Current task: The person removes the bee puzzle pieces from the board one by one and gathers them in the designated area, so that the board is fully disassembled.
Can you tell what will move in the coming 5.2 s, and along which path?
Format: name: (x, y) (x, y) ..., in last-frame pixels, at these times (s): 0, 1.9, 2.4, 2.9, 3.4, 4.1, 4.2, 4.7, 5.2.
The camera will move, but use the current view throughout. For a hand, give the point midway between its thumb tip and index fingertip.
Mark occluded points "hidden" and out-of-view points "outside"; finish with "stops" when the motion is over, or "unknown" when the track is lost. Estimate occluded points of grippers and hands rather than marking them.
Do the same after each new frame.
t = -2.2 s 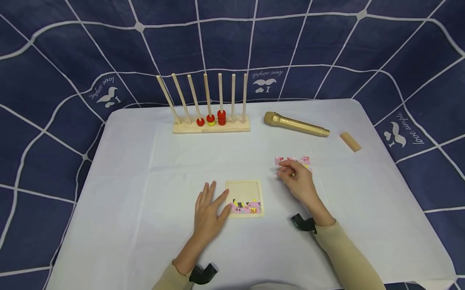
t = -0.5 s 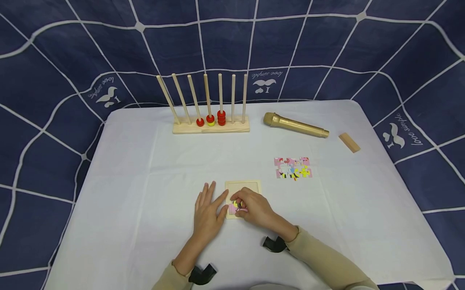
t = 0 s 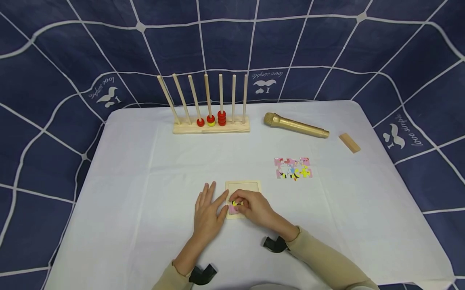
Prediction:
pink corner puzzle piece with bee stripes: (234, 207) (283, 184) stops
pink edge puzzle piece with black markings: (244, 208) (244, 208) (244, 208) (244, 208) (244, 208) (245, 208) (245, 208) (246, 207) (250, 198)
right hand: (231, 208) (285, 184) (272, 183) (242, 203) (239, 209) (242, 213) (243, 213) (241, 212) (246, 204)

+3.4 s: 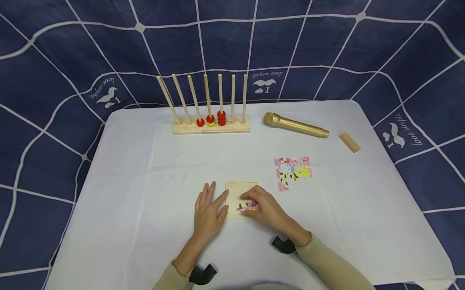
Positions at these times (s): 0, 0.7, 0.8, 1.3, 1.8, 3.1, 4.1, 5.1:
pink edge puzzle piece with black markings: (244, 208) (244, 208) (244, 208) (246, 207) (249, 198) (295, 184) stops
right hand: (239, 209) (242, 213) (242, 213) (241, 212) (246, 203) (298, 184) (291, 181) (246, 208)

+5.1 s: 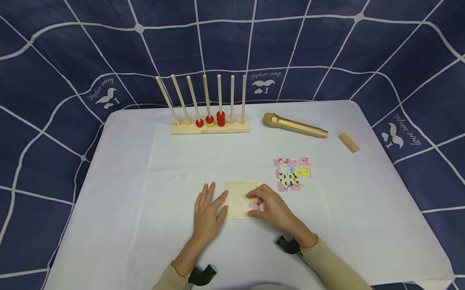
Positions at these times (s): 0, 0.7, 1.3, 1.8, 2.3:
pink corner puzzle piece with orange patch: (255, 208) (255, 207) (255, 206) (255, 204) (281, 186)
right hand: (245, 209) (249, 212) (248, 210) (249, 207) (276, 186)

